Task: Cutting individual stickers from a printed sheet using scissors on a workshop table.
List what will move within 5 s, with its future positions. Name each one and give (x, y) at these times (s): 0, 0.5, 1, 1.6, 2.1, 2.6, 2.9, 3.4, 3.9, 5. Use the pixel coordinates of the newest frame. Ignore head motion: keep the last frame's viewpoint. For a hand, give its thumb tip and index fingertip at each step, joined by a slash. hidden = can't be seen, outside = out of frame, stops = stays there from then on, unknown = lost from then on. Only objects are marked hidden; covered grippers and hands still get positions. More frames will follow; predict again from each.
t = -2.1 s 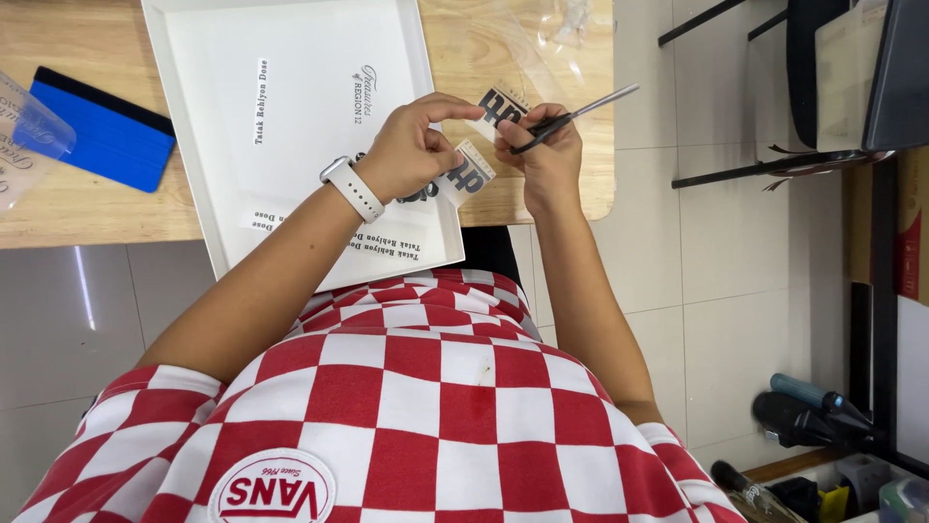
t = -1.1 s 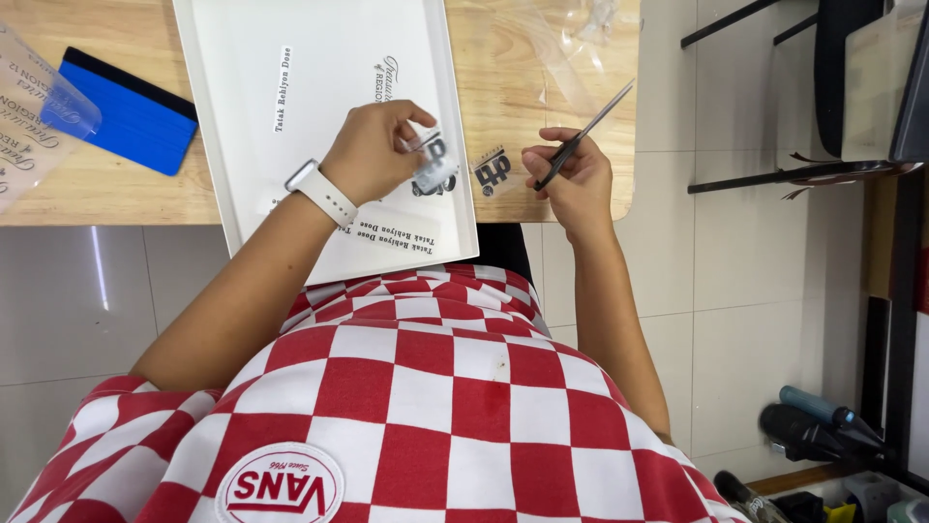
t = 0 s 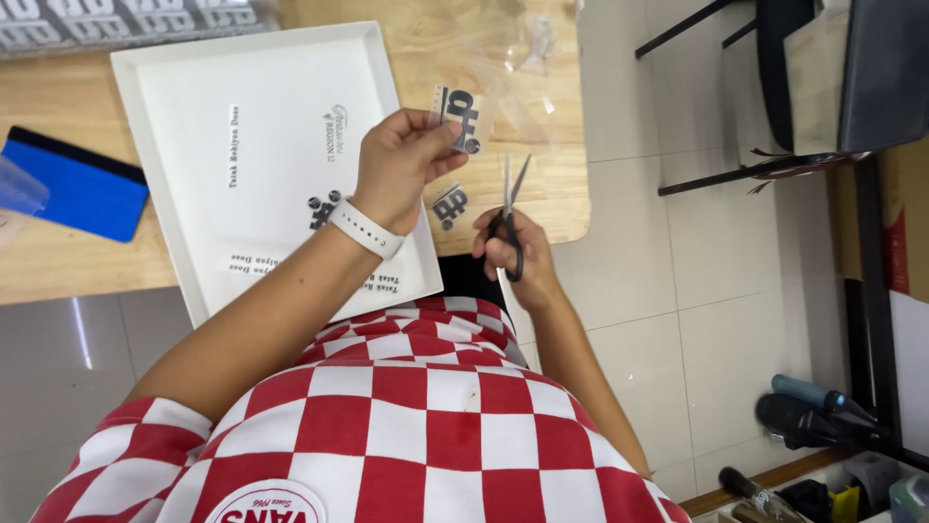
black-handled scissors: (508, 212) (489, 166) (496, 167) (486, 191) (474, 188) (474, 187) (474, 187) (475, 191) (487, 185) (498, 182)
clear dti logo sticker: (460, 119) (459, 125) (454, 141) (453, 128) (446, 125) (445, 125) (445, 126) (451, 138) (470, 160) (464, 162)
left hand: (456, 126)/(444, 126) (483, 138)/(463, 135) (487, 149)/(471, 142) (469, 128)/(458, 124) (458, 117)/(448, 121) (458, 117)/(448, 120) (459, 121)/(446, 122) (457, 115)/(459, 119) (473, 133)/(474, 136) (483, 152)/(485, 152)
right hand: (485, 242)/(479, 222) (456, 205)/(456, 182) (464, 198)/(465, 179) (462, 230)/(459, 204) (444, 229)/(448, 201) (441, 229)/(447, 201) (440, 229)/(449, 200) (444, 235)/(451, 209) (468, 218)/(458, 200) (471, 219)/(475, 193)

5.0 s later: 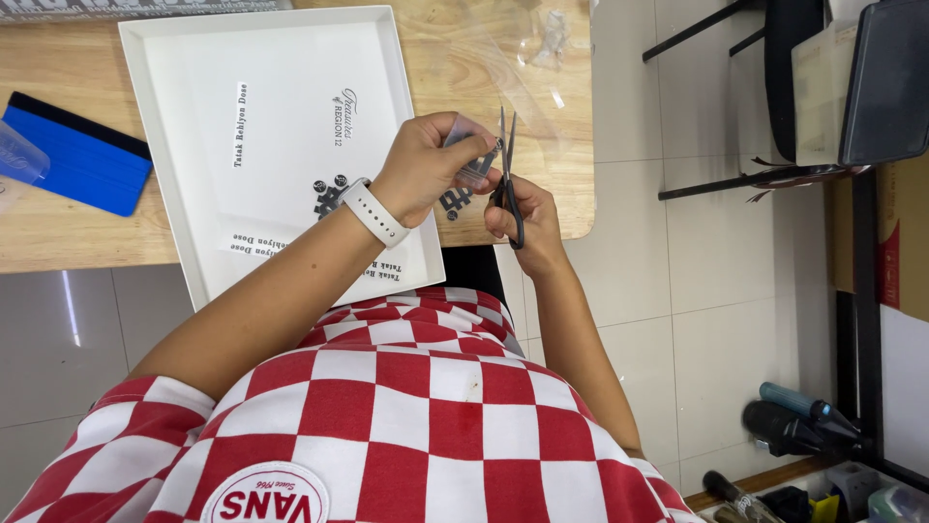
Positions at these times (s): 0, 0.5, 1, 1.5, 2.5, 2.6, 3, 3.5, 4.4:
black-handled scissors: (507, 174) (510, 173) (511, 173) (507, 175) (499, 174) (499, 174) (493, 179) (488, 184) (499, 184)
clear dti logo sticker: (475, 153) (477, 150) (471, 129) (471, 121) (475, 118) (475, 117) (476, 114) (479, 112) (486, 125)
left hand: (494, 143)/(496, 143) (503, 144)/(504, 146) (494, 149)/(478, 131) (490, 144)/(472, 121) (486, 139)/(463, 127) (487, 138)/(462, 128) (472, 117)/(467, 108) (472, 112)/(461, 105) (484, 133)/(469, 125)
right hand: (478, 210)/(482, 185) (480, 208)/(489, 184) (489, 210)/(486, 191) (487, 213)/(482, 192) (479, 210)/(469, 194) (478, 210)/(470, 194) (475, 215)/(467, 197) (473, 224)/(466, 206) (490, 220)/(471, 207)

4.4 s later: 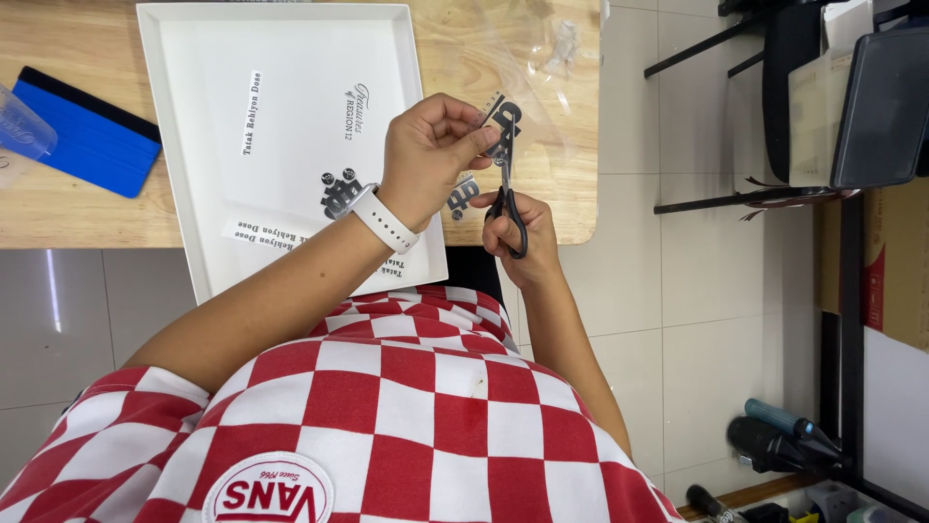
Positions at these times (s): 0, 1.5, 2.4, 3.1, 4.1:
clear dti logo sticker: (499, 126) (486, 136) (487, 146) (486, 150) (499, 168)
left hand: (496, 134)/(482, 126) (489, 138)/(489, 131) (492, 156)/(479, 107) (489, 140)/(479, 127) (494, 164)/(485, 156)
right hand: (498, 220)/(478, 207) (478, 226)/(477, 209) (491, 232)/(480, 215) (488, 235)/(481, 218) (493, 203)/(474, 202)

